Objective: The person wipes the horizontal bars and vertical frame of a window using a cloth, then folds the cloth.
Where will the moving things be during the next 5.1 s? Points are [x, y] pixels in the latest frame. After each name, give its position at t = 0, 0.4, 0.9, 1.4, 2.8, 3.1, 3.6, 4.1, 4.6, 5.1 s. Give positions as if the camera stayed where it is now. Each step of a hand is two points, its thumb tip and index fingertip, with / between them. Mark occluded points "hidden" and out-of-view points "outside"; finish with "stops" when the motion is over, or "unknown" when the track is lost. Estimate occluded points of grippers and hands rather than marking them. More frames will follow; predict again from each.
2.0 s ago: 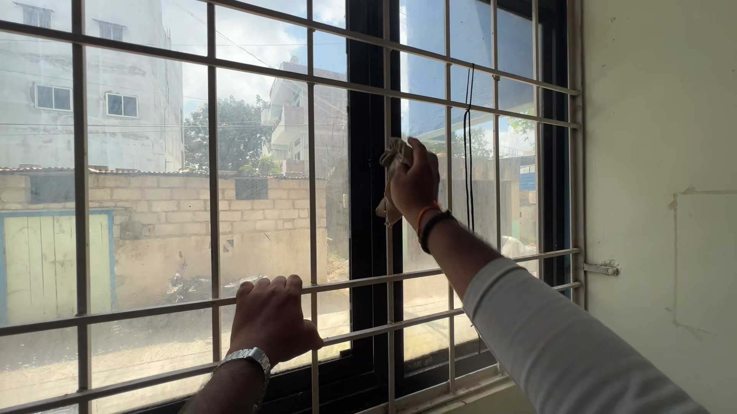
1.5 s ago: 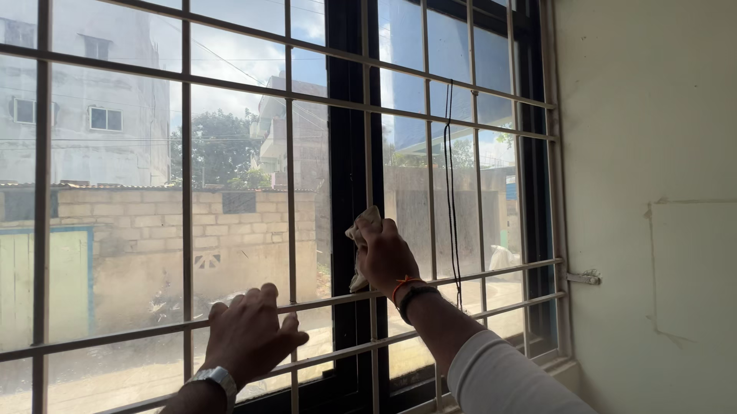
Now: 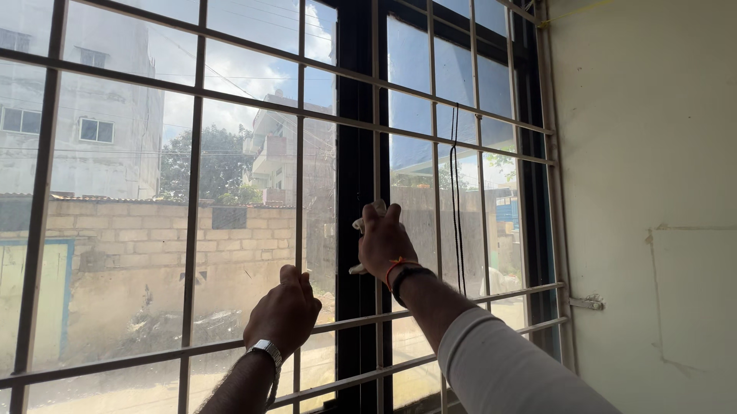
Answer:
beige cleaning cloth: [366, 227] [371, 268] [376, 300] [367, 187] [320, 288] [327, 159] [288, 152] [252, 236] [176, 230] [156, 298]
left hand: [309, 280]/[297, 286] [309, 280]/[296, 284] [312, 290]/[293, 285] [314, 292]/[298, 286] [303, 294]/[289, 292] [310, 302]/[291, 288] [305, 293]/[292, 287] [179, 288]/[223, 275] outside/[70, 285] outside/[8, 282]
right hand: [365, 239]/[370, 214] [366, 290]/[369, 263] [376, 290]/[370, 275] [367, 210]/[369, 178] [344, 313]/[345, 301] [330, 176]/[334, 153] [282, 175]/[296, 151] [242, 264]/[255, 239] [168, 232]/[179, 209] [158, 330]/[157, 305]

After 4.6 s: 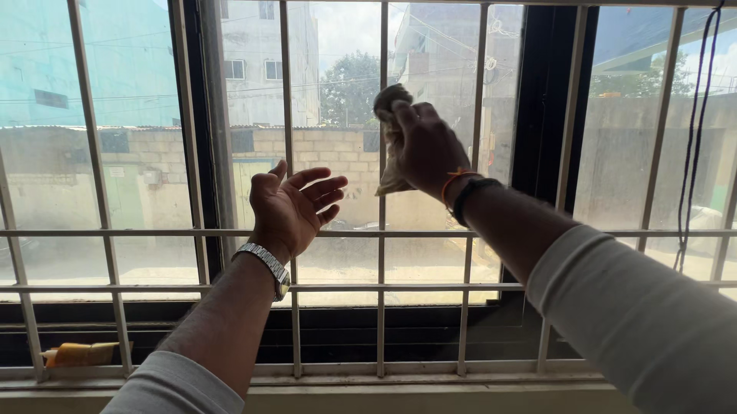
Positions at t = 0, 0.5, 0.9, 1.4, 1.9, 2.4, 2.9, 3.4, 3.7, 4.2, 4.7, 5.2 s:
beige cleaning cloth: [391, 129] [378, 187] [376, 218] [366, 312] [383, 277] [392, 260] [415, 260] [409, 259] [370, 268] [365, 278] [413, 320] [320, 305]
left hand: [283, 164]/[327, 171] [272, 159]/[294, 167] [313, 183]/[313, 191] [334, 227]/[318, 196] [319, 312]/[311, 263] [327, 317]/[317, 275] [356, 322]/[345, 291] [338, 346]/[317, 299] [337, 348]/[308, 299] [338, 348]/[309, 299] [340, 353]/[308, 302] [317, 349]/[300, 308]
right hand: [387, 131]/[393, 110] [380, 212]/[378, 193] [397, 246]/[382, 235] [373, 345]/[358, 315] [363, 303]/[373, 270] [370, 291]/[377, 253] [392, 289]/[398, 255] [398, 292]/[388, 262] [371, 295]/[360, 264] [360, 304]/[347, 277] [413, 343]/[404, 322] [319, 323]/[318, 304]

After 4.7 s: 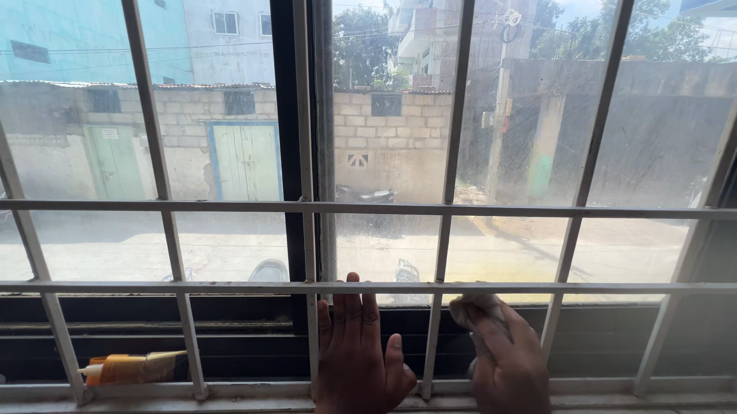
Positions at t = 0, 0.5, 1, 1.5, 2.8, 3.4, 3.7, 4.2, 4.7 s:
beige cleaning cloth: [476, 309] [376, 291] [376, 245] [375, 262] [351, 266] [335, 274] [336, 282] [381, 268] [367, 298]
left hand: [395, 344]/[359, 287] [371, 341]/[349, 293] [298, 321]/[274, 265] [315, 324]/[305, 270] [315, 333]/[309, 283] [309, 336]/[298, 280] [310, 337]/[300, 281] [303, 331]/[287, 276] [304, 329]/[288, 274]
right hand: [477, 335]/[466, 311] [376, 312]/[372, 290] [334, 277]/[381, 244] [317, 293]/[319, 251] [331, 304]/[326, 272] [352, 312]/[336, 279] [320, 319]/[313, 281] [366, 294]/[374, 262] [373, 324]/[365, 291]

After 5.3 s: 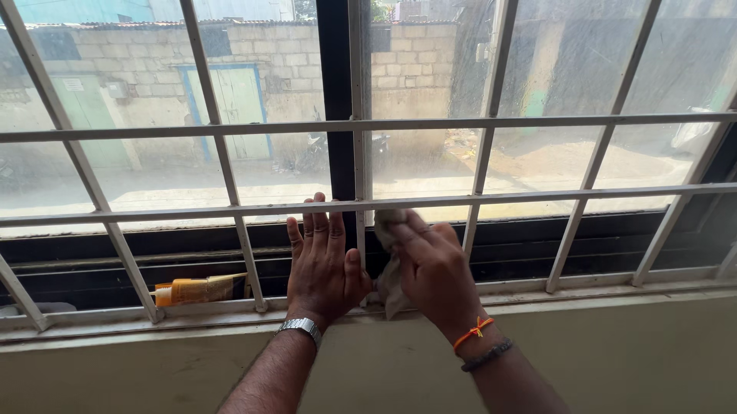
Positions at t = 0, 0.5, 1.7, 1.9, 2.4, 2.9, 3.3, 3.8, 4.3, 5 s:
beige cleaning cloth: [391, 251] [376, 249] [373, 146] [367, 109] [371, 125] [368, 110] [409, 165] [411, 200] [527, 167] [510, 101]
left hand: [351, 250]/[330, 201] [352, 254]/[331, 203] [352, 257]/[331, 211] [352, 258]/[330, 212] [354, 259]/[334, 215] [354, 258]/[332, 216] [356, 260]/[336, 219] [356, 261]/[338, 221] [359, 259]/[341, 217] [448, 202]/[447, 130]
right hand: [401, 248]/[390, 224] [397, 270]/[372, 246] [374, 188]/[375, 134] [372, 174]/[362, 95] [365, 191]/[369, 127] [375, 173]/[365, 127] [402, 184]/[417, 169] [402, 203]/[402, 170] [526, 168]/[537, 182] [481, 152]/[517, 79]

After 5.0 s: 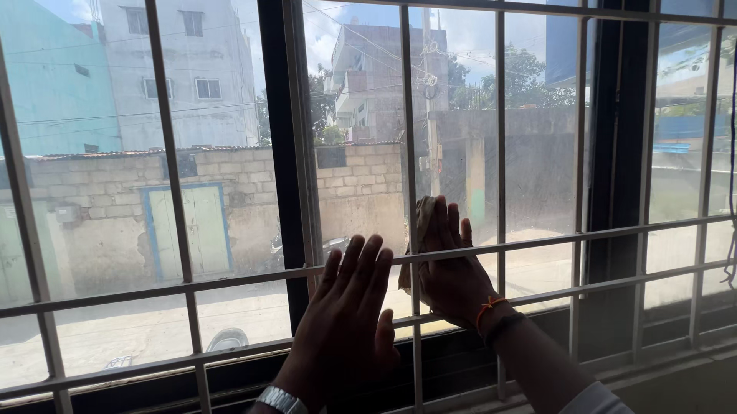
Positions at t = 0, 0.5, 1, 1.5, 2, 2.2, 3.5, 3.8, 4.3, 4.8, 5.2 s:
beige cleaning cloth: [424, 230] [421, 217] [425, 216] [411, 259] [431, 225] [410, 246] [455, 222] [465, 240] [472, 244] [514, 279] [523, 284]
left hand: [385, 317]/[376, 258] [400, 258]/[371, 224] [399, 265]/[369, 232] [406, 266]/[376, 235] [402, 270]/[378, 235] [413, 270]/[383, 237] [383, 274]/[368, 268] [381, 275]/[364, 267] [428, 248]/[412, 187] stops
right hand: [410, 269]/[424, 216] [408, 239]/[421, 196] [421, 228]/[428, 196] [395, 280]/[378, 246] [422, 243]/[430, 202] [403, 285]/[387, 255] [441, 222]/[474, 196] [466, 220]/[510, 219] [451, 264]/[469, 247] [546, 278]/[544, 262] [543, 258]/[535, 268]

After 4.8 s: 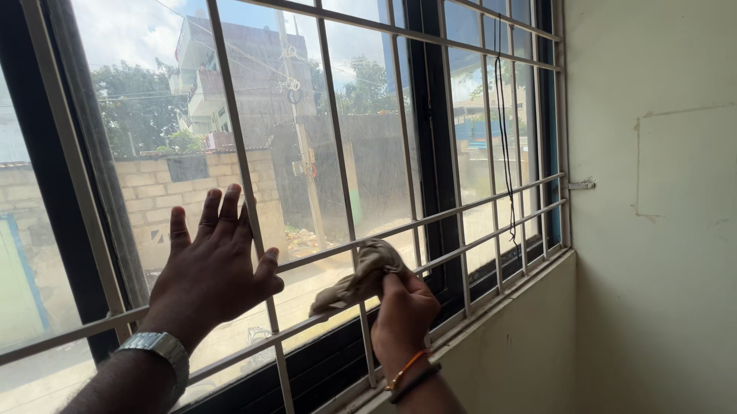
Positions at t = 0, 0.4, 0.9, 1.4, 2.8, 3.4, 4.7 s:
beige cleaning cloth: [363, 276] [375, 277] [374, 235] [379, 203] [526, 319] [522, 220] [439, 137]
left hand: [276, 259]/[254, 191] [275, 262]/[246, 193] [277, 262]/[246, 195] [275, 271]/[250, 200] [284, 270]/[234, 203] [444, 231]/[443, 165] [437, 173]/[447, 115]
right hand: [389, 269]/[386, 255] [388, 250]/[383, 261] [360, 256]/[368, 223] [358, 236]/[365, 198] [529, 272]/[518, 263] [544, 201]/[540, 196] [409, 151]/[413, 126]

